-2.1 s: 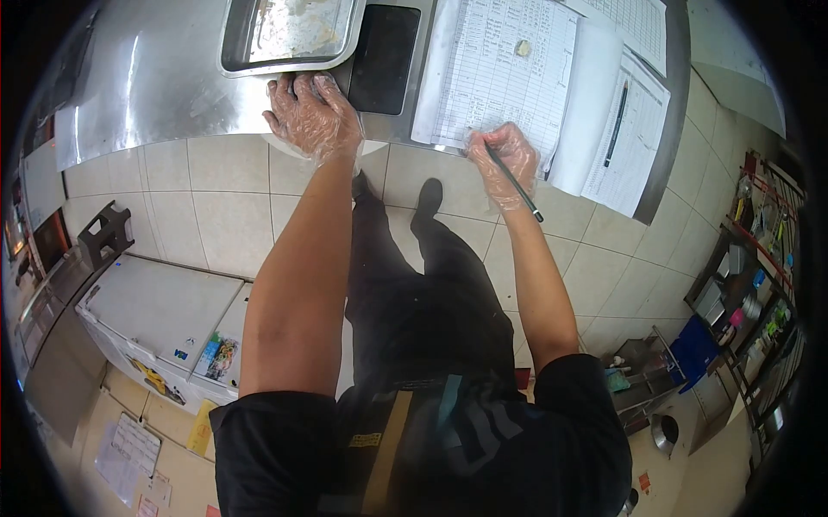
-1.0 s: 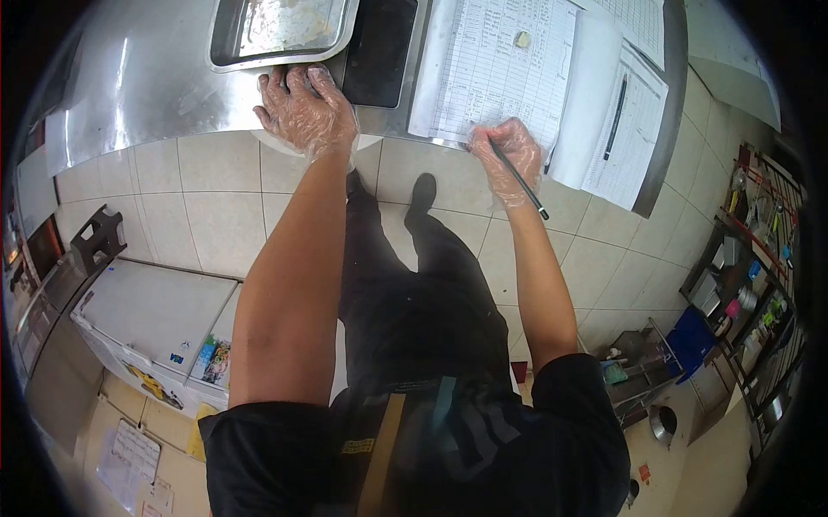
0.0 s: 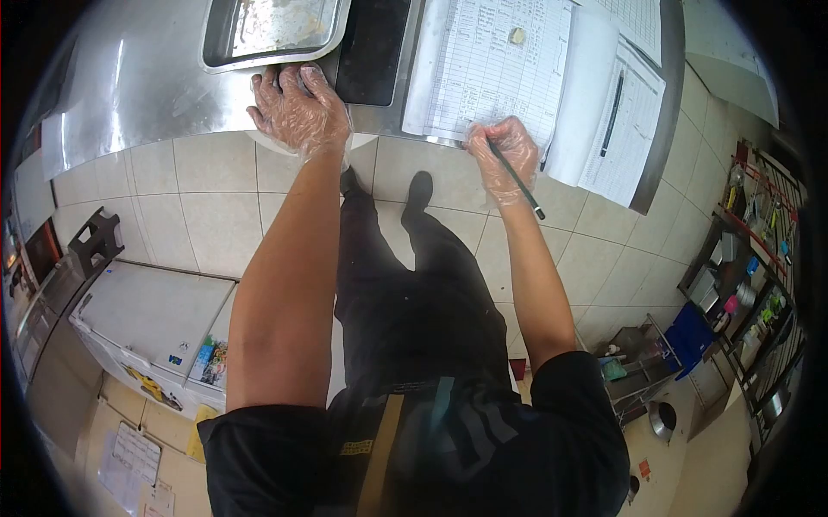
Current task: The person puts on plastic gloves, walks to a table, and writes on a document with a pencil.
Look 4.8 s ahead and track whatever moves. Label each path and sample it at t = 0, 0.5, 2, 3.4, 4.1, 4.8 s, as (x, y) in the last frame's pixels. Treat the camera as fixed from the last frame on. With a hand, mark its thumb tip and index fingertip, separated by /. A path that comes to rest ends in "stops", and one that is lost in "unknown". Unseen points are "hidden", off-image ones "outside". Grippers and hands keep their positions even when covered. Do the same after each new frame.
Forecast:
dark green pencil: (508, 169) (497, 174) (502, 173) (539, 235) (506, 214) (508, 173)
right hand: (473, 128)/(485, 138) (461, 133)/(473, 142) (467, 132)/(479, 143) (514, 176)/(511, 174) (479, 172)/(484, 170) (473, 136)/(483, 144)

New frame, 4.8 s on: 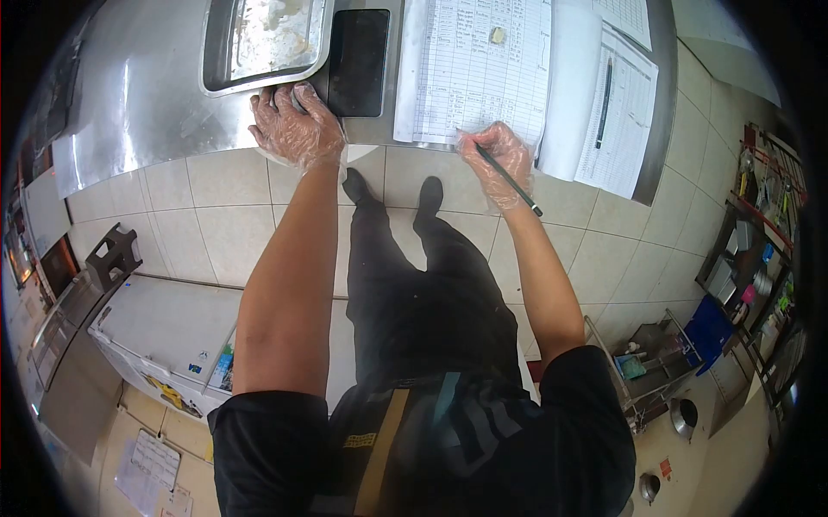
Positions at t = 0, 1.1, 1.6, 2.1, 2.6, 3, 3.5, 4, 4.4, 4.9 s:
right hand: (461, 139)/(473, 145) (471, 136)/(486, 145) (470, 135)/(485, 145) (469, 134)/(484, 142) (470, 134)/(482, 141) (472, 136)/(486, 146) stops

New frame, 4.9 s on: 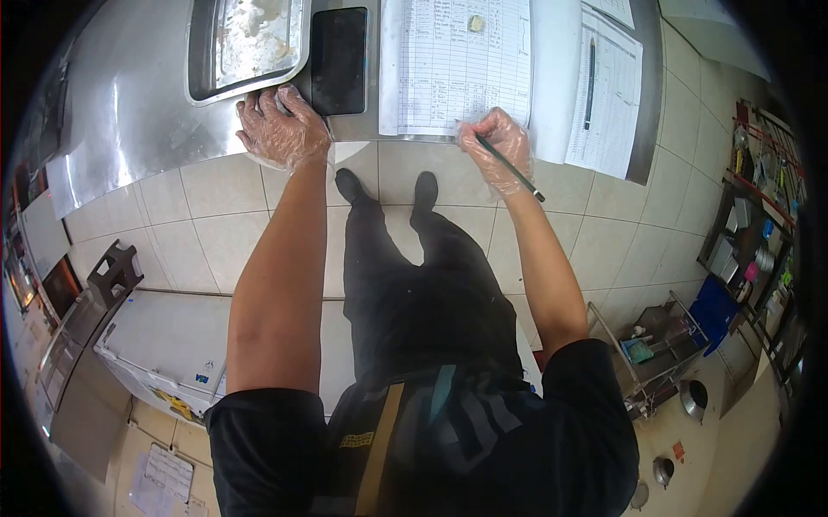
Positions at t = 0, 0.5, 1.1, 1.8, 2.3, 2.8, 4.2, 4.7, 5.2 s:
right hand: (461, 128)/(477, 137) (476, 124)/(485, 123) (476, 125)/(484, 128) (475, 122)/(488, 127) (472, 129)/(484, 136) (471, 128)/(482, 136) (471, 132)/(482, 140) (475, 130)/(487, 136) (478, 132)/(489, 136)

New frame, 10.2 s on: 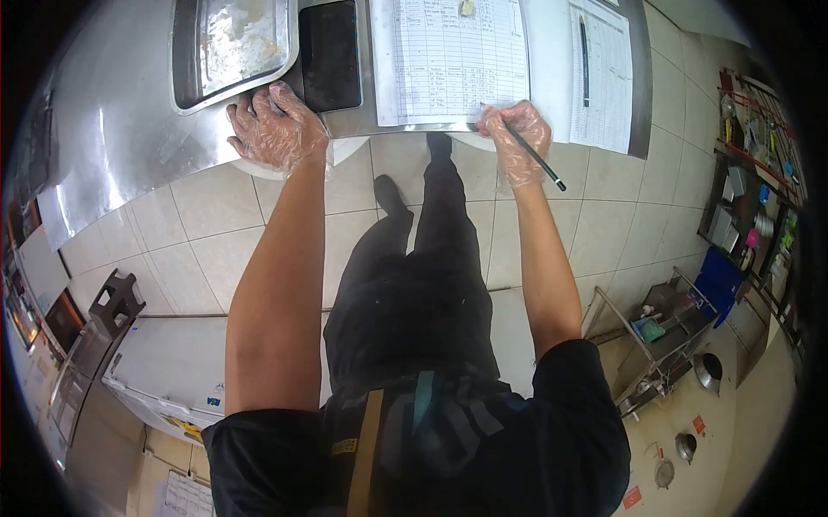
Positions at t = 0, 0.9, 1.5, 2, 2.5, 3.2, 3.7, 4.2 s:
dark green pencil: (524, 146) (525, 152) (524, 152) (528, 154) (479, 272) (578, 155) (567, 0) (561, 17)
left hand: (279, 87)/(262, 94) (279, 87)/(264, 91) (280, 87)/(263, 91) (279, 84)/(266, 89) (279, 87)/(267, 88) (293, 288)/(330, 268) (317, 304)/(323, 272) (210, 258)/(233, 159)
right hand: (487, 112)/(498, 116) (489, 116)/(499, 122) (489, 115)/(500, 122) (493, 117)/(505, 125) (452, 243)/(451, 242) (542, 131)/(542, 124) (528, 38)/(517, 12) (385, 321)/(373, 287)

